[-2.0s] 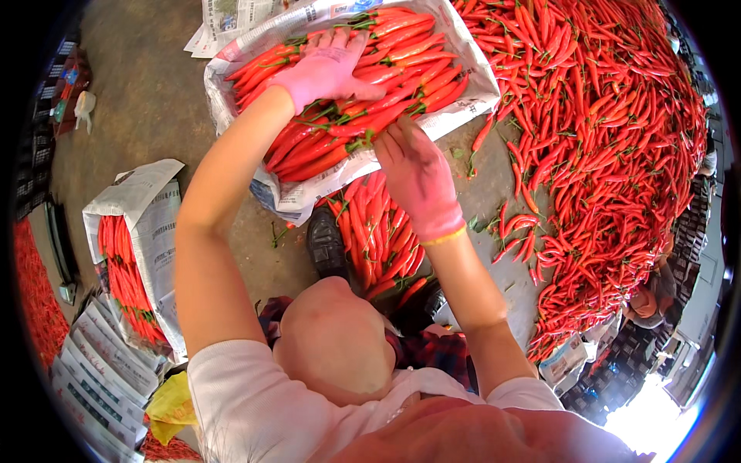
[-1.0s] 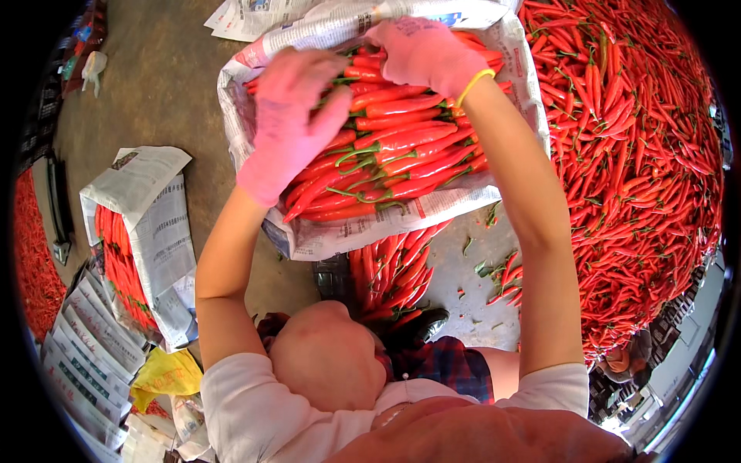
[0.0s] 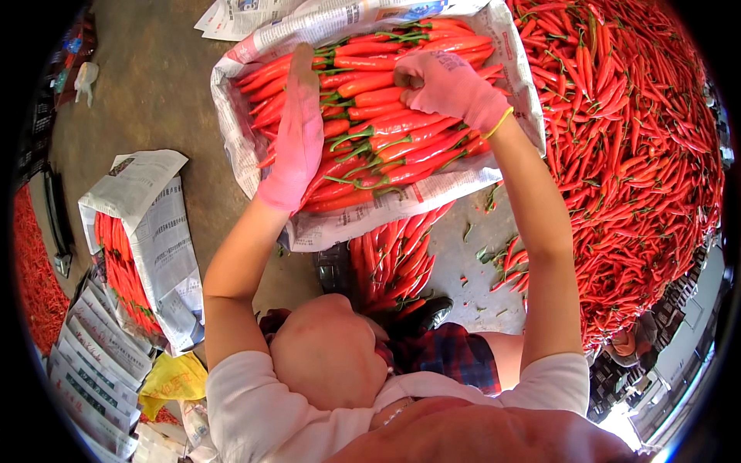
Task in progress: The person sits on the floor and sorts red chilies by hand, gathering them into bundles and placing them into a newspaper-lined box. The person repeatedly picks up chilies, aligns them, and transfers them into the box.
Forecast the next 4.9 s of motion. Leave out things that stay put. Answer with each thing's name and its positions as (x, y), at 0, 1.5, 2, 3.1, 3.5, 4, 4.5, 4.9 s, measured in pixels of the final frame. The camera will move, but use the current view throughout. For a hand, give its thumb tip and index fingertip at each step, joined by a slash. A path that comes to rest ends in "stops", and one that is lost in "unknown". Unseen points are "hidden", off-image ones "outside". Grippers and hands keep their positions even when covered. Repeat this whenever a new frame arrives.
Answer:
left hand: (314, 107)/(290, 49) (269, 161)/(272, 119) (288, 170)/(283, 138) (298, 194)/(300, 179) (298, 189)/(299, 168) (304, 192)/(305, 176) (348, 182)/(347, 171) (339, 193)/(336, 184)
right hand: (411, 94)/(413, 85) (412, 69)/(407, 52) (419, 130)/(414, 122) (380, 33)/(366, 23) (370, 42)/(361, 32) (390, 145)/(380, 128) (449, 146)/(450, 137) (434, 158)/(431, 144)

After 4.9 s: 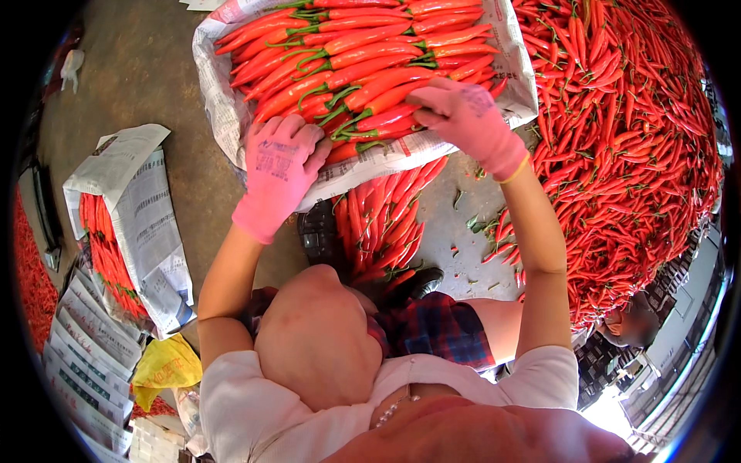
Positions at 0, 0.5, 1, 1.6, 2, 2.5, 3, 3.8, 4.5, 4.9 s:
left hand: (322, 149)/(319, 139) (320, 155)/(320, 144) (312, 153)/(310, 142) (326, 160)/(325, 155) (315, 163)/(315, 152) (335, 147)/(336, 134) (268, 142)/(262, 126) (264, 172)/(252, 132) (317, 203)/(311, 173) (314, 189)/(311, 158)
right hand: (422, 113)/(419, 99) (455, 93)/(450, 83) (409, 113)/(412, 105) (366, 140)/(370, 133) (440, 106)/(436, 88) (401, 119)/(406, 108) (383, 136)/(381, 126) (473, 242)/(476, 221) (491, 256)/(496, 229) (509, 253)/(515, 230)

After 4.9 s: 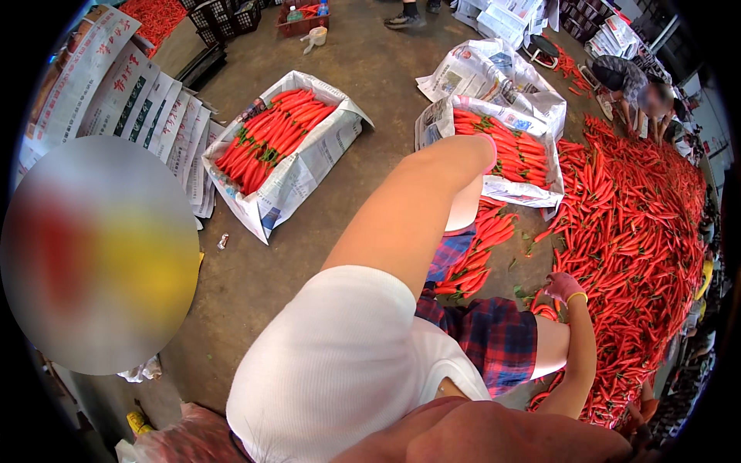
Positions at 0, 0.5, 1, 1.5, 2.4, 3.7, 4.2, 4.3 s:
newspaper-lined box full of red chilies: (498, 150) (498, 150) (498, 150) (498, 150) (498, 150) (491, 158) (484, 139) (474, 123)
left hand: (472, 177)/(471, 170) (474, 176)/(473, 166) (478, 179)/(479, 168) (466, 178)/(467, 168) (475, 189)/(477, 180) (447, 141)/(438, 150) (438, 123)/(438, 132) (423, 114)/(421, 131)
right hand: (547, 290)/(551, 279) (548, 291)/(553, 278) (551, 299)/(557, 289) (545, 306)/(548, 295) (542, 304)/(542, 295) (554, 162)/(555, 175) (579, 128)/(574, 134) (571, 98)/(563, 107)

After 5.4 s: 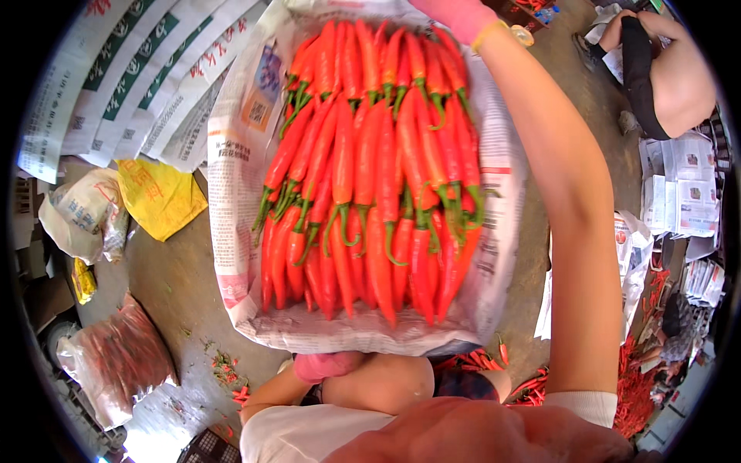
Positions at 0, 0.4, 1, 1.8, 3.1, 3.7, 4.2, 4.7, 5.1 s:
newspaper-lined box full of red chilies: (368, 174) (356, 181) (386, 179) stops
empty newspaper-lined box: hidden hidden hidden hidden hidden (662, 356) outside (500, 361) (512, 297)
left hand: (360, 348)/(370, 322) (340, 329)/(369, 313) unknown
right hand: outside (571, 246)/(573, 234) (495, 365)/(494, 359) (501, 367)/(501, 363) (514, 358)/(516, 355) (626, 446)/(616, 437) outside (503, 437)/(504, 432) (491, 358)/(495, 350)

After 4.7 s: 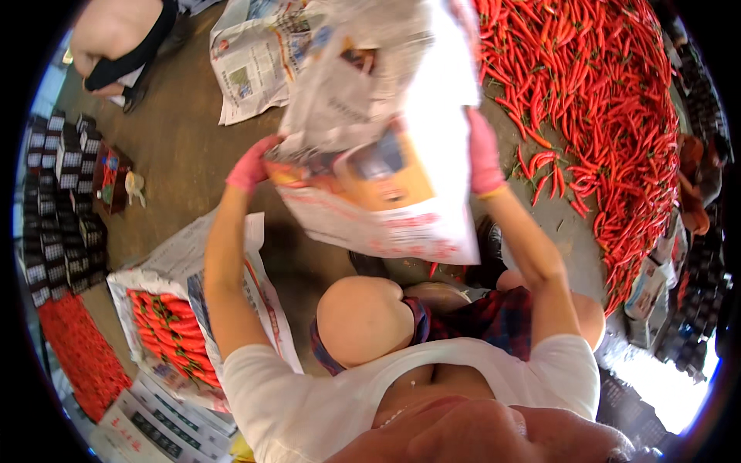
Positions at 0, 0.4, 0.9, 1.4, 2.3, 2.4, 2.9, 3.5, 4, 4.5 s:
empty newspaper-lined box: (376, 133) (303, 144) (277, 141) (295, 137) (379, 109) (380, 115) (465, 126) (427, 121) (393, 113) (373, 121)
left hand: (283, 139)/(298, 135) (225, 162)/(220, 159) (306, 152)/(299, 134) (322, 171)/(317, 150) (372, 152)/(354, 124) (357, 153)/(346, 132) (496, 178)/(501, 167) (458, 158)/(464, 141) (411, 175)/(415, 158) (385, 225)/(386, 212)
right hand: (462, 114)/(450, 116) (352, 162)/(350, 154) (321, 161)/(322, 162) (377, 147)/(372, 137) (569, 266)/(572, 253) (556, 285)/(559, 271) (496, 316)/(506, 309) (473, 312)/(476, 300) (467, 360)/(469, 350) (490, 352)/(489, 345)

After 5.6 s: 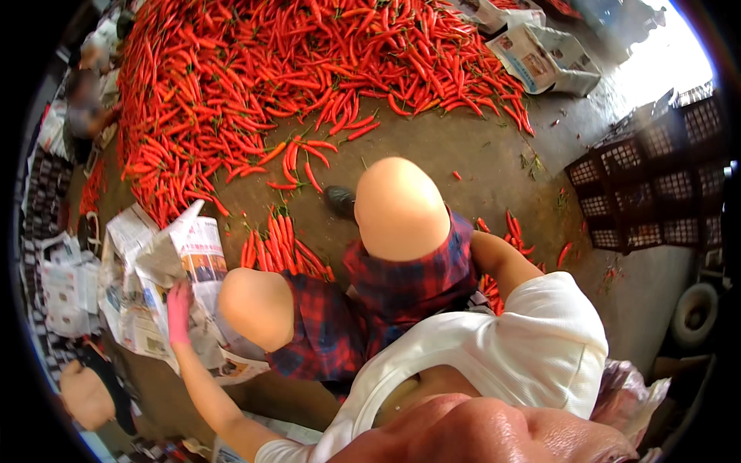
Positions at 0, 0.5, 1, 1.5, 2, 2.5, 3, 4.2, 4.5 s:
empty newspaper-lined box: (191, 284) (171, 240) stops
large bunch of red chilies: hidden (327, 31) (353, 3) (341, 9) (322, 41) (313, 87) hidden hidden hidden
scoop of loose red chilies: hidden hidden hidden hidden hidden (430, 33) (443, 59) (353, 160) (353, 160)
left hand: (184, 285)/(189, 283) (266, 139)/(265, 138) outside outside/(316, 1) (303, 52)/(312, 42) (278, 82)/(270, 83) (427, 37)/(414, 23) (295, 132)/(291, 128) (391, 260)/(393, 259)
right hand: (419, 237)/(418, 234) (398, 104)/(396, 102) outside (379, 1)/outside (345, 48)/(349, 23) (363, 63)/(353, 60) (463, 50)/(461, 48) (356, 75)/(350, 59) (354, 65)/(358, 54)

